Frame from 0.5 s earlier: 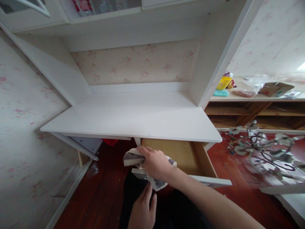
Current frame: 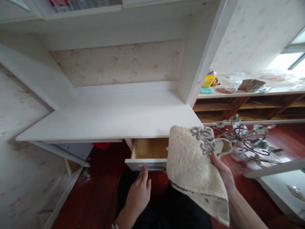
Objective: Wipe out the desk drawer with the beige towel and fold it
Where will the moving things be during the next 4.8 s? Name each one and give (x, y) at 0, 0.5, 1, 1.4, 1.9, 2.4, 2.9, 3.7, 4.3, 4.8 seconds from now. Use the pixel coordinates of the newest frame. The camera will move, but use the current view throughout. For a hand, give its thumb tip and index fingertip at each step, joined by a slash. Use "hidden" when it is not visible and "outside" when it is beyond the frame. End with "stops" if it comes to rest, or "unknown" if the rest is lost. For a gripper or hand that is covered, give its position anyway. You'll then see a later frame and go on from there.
beige towel with gray floral pattern: (196, 167) (200, 171) (178, 153) (174, 150) (180, 148) (163, 145) (135, 148) (171, 151) (158, 149) (143, 146)
wooden desk drawer with white front: (153, 155) (161, 145) stops
left hand: (148, 179)/(147, 166) (144, 153)/(147, 143) (130, 133)/(132, 129) (121, 126)/(122, 122) stops
right hand: (202, 156)/(190, 153) (205, 171)/(199, 163) (181, 151)/(179, 147) (173, 146)/(174, 144) (179, 143)/(181, 139) (164, 140)/(164, 136) (137, 143)/(139, 139) (171, 149)/(171, 145) unknown

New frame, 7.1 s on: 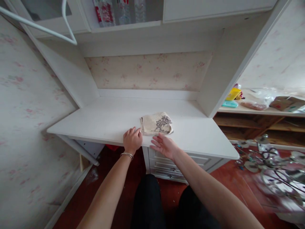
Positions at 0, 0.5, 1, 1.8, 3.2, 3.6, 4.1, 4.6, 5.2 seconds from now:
beige towel with gray floral pattern: (156, 123) (156, 123) (156, 123) (156, 124) (156, 127) (158, 127) (157, 131) (159, 131) (156, 129)
left hand: (139, 133)/(140, 129) (140, 133)/(140, 129) (138, 133)/(138, 128) (167, 132)/(167, 131) (153, 131)/(151, 124) (143, 127)/(148, 120) (139, 141)/(148, 136) (151, 131)/(158, 128) (172, 126)/(167, 119)
right hand: (160, 131)/(159, 131) (212, 129)/(211, 128) (219, 135)/(220, 135) (220, 135)/(221, 135) (165, 118)/(164, 119) (168, 118)/(168, 119) (171, 138)/(170, 139) (171, 127)/(170, 119) (205, 136)/(202, 135)

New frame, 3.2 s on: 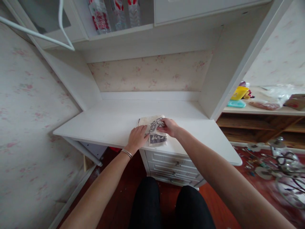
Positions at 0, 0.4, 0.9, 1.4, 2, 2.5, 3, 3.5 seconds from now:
left hand: (149, 134)/(147, 126) (139, 130)/(145, 123) (135, 144)/(144, 138) (146, 134)/(154, 131) (169, 129)/(164, 121) (165, 142)/(161, 129) (162, 148)/(157, 133) (162, 143)/(157, 131)
right hand: (161, 120)/(160, 121) (164, 121)/(163, 122) (166, 141)/(166, 142) (166, 129)/(165, 122) (203, 139)/(201, 138) (191, 163)/(187, 162) (177, 166)/(174, 165) (177, 176)/(176, 180)

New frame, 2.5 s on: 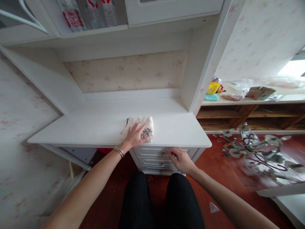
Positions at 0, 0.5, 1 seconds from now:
left hand: (149, 136)/(145, 124) (147, 142)/(142, 129) (146, 137)/(142, 127)
right hand: (171, 150)/(168, 150) (162, 156)/(160, 156) (161, 164)/(161, 168)

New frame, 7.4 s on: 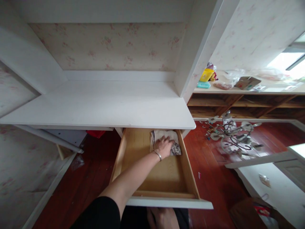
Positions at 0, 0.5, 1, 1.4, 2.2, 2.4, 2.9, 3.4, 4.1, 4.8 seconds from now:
beige towel with gray floral pattern: (165, 142) (171, 175) (147, 173) (139, 167) (127, 150) (129, 141) (133, 144) (152, 143) (178, 143) (163, 183)
left hand: (170, 150)/(175, 142) (170, 186)/(173, 183) (145, 184)/(151, 179) (134, 178)/(144, 169) (129, 154)/(127, 157) (132, 141)/(132, 143) (137, 141)/(134, 141) unknown

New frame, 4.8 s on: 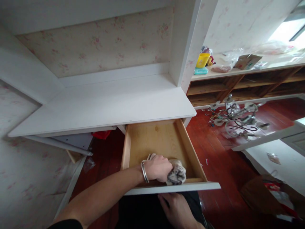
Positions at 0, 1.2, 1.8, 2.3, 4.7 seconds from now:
beige towel with gray floral pattern: (169, 170) (126, 138) (130, 137) (125, 176) (146, 142)
left hand: (165, 177)/(165, 175) (129, 139)/(133, 138) (127, 138)/(131, 138) (116, 185)/(132, 174) (140, 133)/(141, 128)

